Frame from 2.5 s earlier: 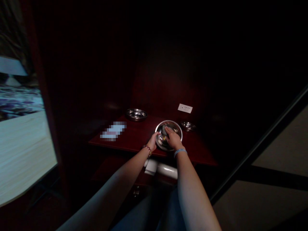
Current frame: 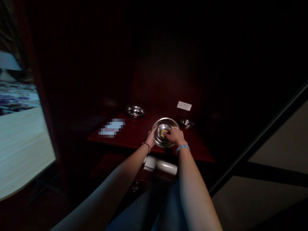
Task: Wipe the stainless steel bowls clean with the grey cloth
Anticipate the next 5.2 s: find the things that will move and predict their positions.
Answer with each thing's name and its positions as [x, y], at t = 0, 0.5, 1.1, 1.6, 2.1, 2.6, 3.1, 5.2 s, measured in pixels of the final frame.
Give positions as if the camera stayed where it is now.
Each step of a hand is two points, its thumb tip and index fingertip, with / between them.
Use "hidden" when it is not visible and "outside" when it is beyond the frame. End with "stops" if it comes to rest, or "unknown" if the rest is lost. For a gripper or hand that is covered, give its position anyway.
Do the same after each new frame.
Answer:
grey cloth: [168, 133] [165, 127] [166, 141] [163, 141] [165, 126] [155, 132] hidden [169, 125]
left hand: [158, 126]/[158, 127] [158, 126]/[159, 127] [159, 126]/[160, 127] [154, 122]/[163, 125] stops
right hand: [167, 135]/[168, 134] [168, 131]/[164, 127] [166, 141]/[167, 138] [161, 139]/[159, 138] [164, 127]/[165, 123] [156, 134]/[155, 127] unknown

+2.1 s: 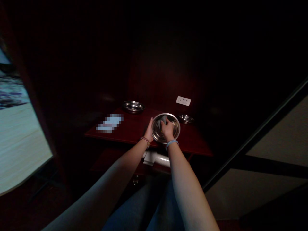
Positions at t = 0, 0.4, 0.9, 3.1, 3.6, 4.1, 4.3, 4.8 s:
grey cloth: [164, 121] [154, 128] hidden [168, 120] [165, 134] [161, 133] [160, 129] [159, 129]
right hand: [162, 122]/[164, 118] [155, 129]/[154, 122] unknown

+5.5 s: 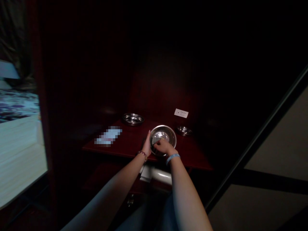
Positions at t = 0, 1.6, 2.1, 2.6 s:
grey cloth: [157, 147] [161, 141] [163, 137] [157, 134]
right hand: [155, 145]/[155, 148] [161, 145]/[165, 136] [162, 140]/[168, 132] [158, 139]/[157, 131]

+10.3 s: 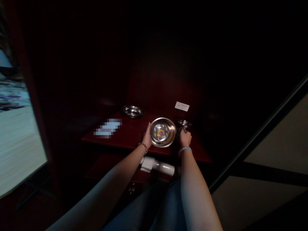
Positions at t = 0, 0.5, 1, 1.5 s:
grey cloth: [181, 132] [171, 119] [157, 118] [153, 121]
right hand: [183, 130]/[182, 132] [172, 127]/[172, 116] [158, 128]/[154, 120] [155, 127]/[152, 122]

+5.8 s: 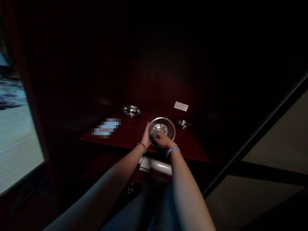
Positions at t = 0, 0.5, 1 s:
grey cloth: [154, 137] [155, 135] [160, 129]
right hand: [154, 139]/[152, 137] [154, 134]/[152, 135] [164, 127]/[163, 126]

